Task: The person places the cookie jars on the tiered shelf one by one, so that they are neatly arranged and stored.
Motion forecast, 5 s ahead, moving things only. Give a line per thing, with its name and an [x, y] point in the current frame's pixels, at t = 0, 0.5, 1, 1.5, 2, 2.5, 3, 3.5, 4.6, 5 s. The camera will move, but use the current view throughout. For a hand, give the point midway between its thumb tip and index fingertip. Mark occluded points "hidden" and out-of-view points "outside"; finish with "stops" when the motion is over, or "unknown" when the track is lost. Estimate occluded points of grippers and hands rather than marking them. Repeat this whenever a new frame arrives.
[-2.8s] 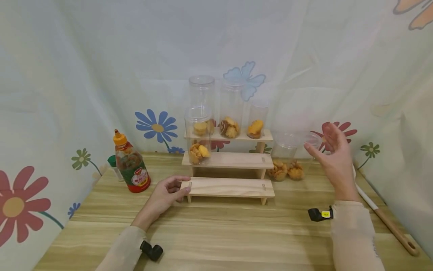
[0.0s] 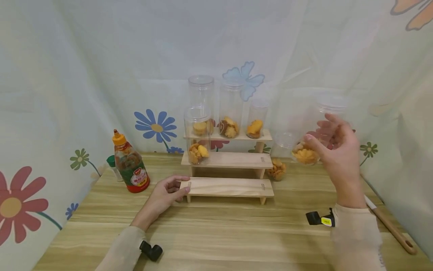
clear plastic cookie jar: [319, 131] [276, 140] [236, 139] [229, 139] stops
right hand: [308, 126] [266, 137] [231, 137] [225, 138] [227, 139] [230, 140] [250, 139] [282, 135] [280, 148] [276, 153]

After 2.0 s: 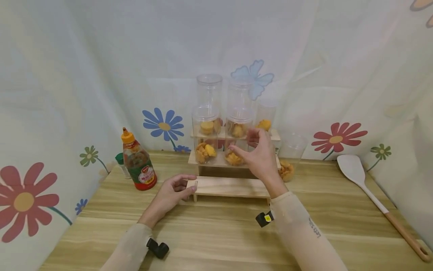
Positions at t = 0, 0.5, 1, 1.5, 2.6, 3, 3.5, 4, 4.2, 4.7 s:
clear plastic cookie jar: [290, 157] [290, 157] [290, 157] [290, 157] [290, 157] [290, 157] [290, 157] [290, 157] [290, 157] [298, 149]
right hand: [235, 139] [237, 139] [258, 139] [291, 136] [288, 148] [284, 154] [283, 155] [283, 155] [283, 155] [290, 145]

